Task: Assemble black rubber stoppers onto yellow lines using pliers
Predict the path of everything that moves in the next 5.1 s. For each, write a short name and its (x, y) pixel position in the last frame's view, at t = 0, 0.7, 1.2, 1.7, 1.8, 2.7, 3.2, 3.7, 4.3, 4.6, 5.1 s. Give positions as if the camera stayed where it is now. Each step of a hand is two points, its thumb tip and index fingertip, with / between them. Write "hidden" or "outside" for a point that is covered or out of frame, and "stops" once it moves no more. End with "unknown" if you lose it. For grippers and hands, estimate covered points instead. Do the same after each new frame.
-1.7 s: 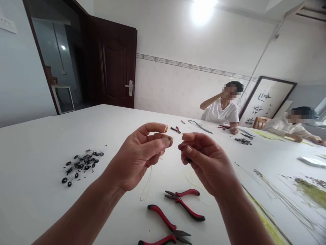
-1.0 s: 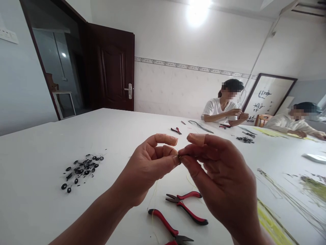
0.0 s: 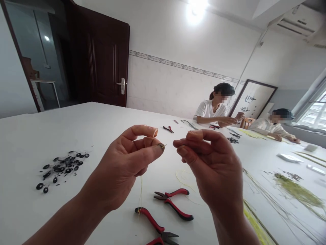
thin yellow line: (141, 180) (137, 187) (133, 186) (169, 153) (169, 152) (137, 188) (139, 188) (139, 184) (145, 181) (146, 183) (142, 185)
left hand: (160, 148)/(154, 135) (163, 152)/(159, 139) (164, 147)/(158, 135) (166, 153)/(163, 143) (165, 157)/(166, 146) (163, 151)/(158, 137) (165, 153)/(160, 140) (164, 154)/(160, 143) (164, 153)/(162, 140) (169, 151)/(165, 140) (161, 151)/(160, 136)
right hand: (181, 149)/(193, 136) (179, 152)/(190, 139) (174, 153)/(181, 140) (172, 159)/(180, 139) (171, 159)/(177, 141) (179, 154)/(188, 136) (178, 154)/(185, 136) (176, 156)/(182, 137) (175, 157)/(179, 136) (177, 157)/(181, 136) (167, 171)/(168, 140)

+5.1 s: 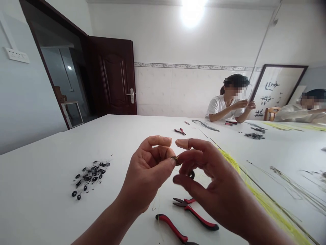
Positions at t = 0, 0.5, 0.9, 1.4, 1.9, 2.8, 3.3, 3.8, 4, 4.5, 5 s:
thin yellow line: (159, 192) (165, 206) (167, 194) (163, 189) (157, 185) (163, 197) (166, 194) (166, 198) (169, 199) (173, 203) (174, 197)
black oval stopper holder with wire loop: (191, 175) (195, 182) (193, 176) (185, 169) hidden hidden (208, 165) hidden hidden hidden (208, 165)
tiny black rubber stopper: hidden hidden (184, 164) (178, 157) hidden hidden hidden hidden hidden hidden hidden
left hand: (174, 158)/(170, 144) (183, 163)/(178, 150) (181, 162)/(179, 148) (173, 153)/(174, 145) (170, 152)/(169, 144) (184, 161)/(181, 155) (187, 161)/(185, 155) (186, 162)/(187, 153) (188, 168)/(190, 155) (187, 176)/(192, 160) (184, 173)/(186, 155)
right hand: (181, 177)/(179, 147) (192, 167)/(188, 148) (193, 160)/(195, 140) (193, 167)/(194, 147) (181, 173)/(172, 165) (192, 165)/(188, 148) (194, 163)/(192, 142) (195, 161)/(194, 140) (195, 162)/(193, 143) (194, 165)/(191, 148) (194, 164)/(190, 147)

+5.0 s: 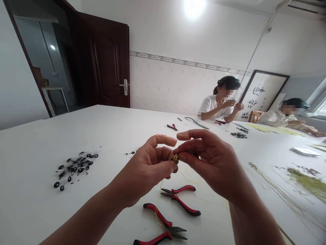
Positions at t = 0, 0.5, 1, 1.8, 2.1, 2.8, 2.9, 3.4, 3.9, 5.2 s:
thin yellow line: (161, 185) (165, 185) (165, 182) (162, 183) (164, 181) (160, 179) (161, 179) (170, 170) (162, 174) (166, 175)
left hand: (173, 164)/(177, 146) (174, 168)/(179, 148) (174, 165)/(177, 146) (172, 168)/(178, 149) (176, 166)/(177, 147) (172, 165)/(173, 146) (172, 165)/(173, 146) (174, 156)/(175, 140) (176, 155)/(170, 143) (177, 153)/(174, 144)
right hand: (183, 155)/(181, 138) (183, 156)/(183, 135) (181, 155)/(182, 138) (184, 151)/(186, 133) (186, 149)/(189, 132) (183, 147)/(189, 134) (184, 147)/(191, 137) (185, 150)/(189, 143) (181, 156)/(180, 142) (185, 154)/(190, 131)

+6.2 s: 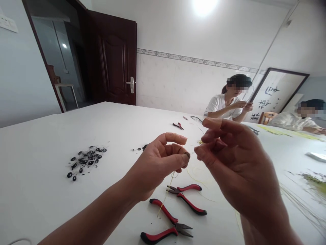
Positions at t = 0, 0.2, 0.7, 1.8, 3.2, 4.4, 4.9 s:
thin yellow line: (173, 175) (173, 170) (185, 159) (179, 164) (168, 174) (164, 186) (164, 181)
left hand: (189, 157)/(186, 144) (188, 150)/(183, 140) (183, 143)/(182, 140) (183, 153)/(179, 143) (192, 151)/(186, 143) (189, 155)/(184, 142) (188, 154)/(185, 143)
right hand: (202, 150)/(207, 124) (203, 145)/(208, 125) (202, 143)/(208, 124) (204, 142)/(210, 122) (202, 147)/(205, 126) (201, 157)/(198, 138) (200, 154)/(200, 131)

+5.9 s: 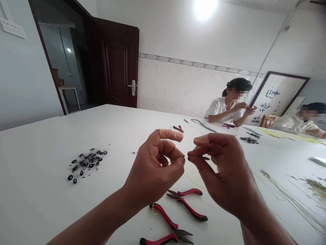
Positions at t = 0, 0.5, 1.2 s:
thin yellow line: (166, 165) (162, 174) (141, 199)
black oval stopper holder with wire loop: (204, 158) (205, 153) (195, 153)
left hand: (184, 157)/(180, 140) (174, 145)/(178, 139) (178, 151)/(178, 141)
right hand: (196, 159)/(198, 143) (197, 154)/(201, 134) (193, 160)/(194, 138)

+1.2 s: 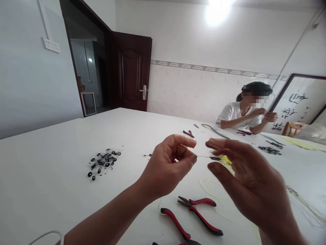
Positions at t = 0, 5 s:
thin yellow line: (162, 199) (203, 156)
right hand: (212, 166)/(214, 144) (221, 149)/(235, 130)

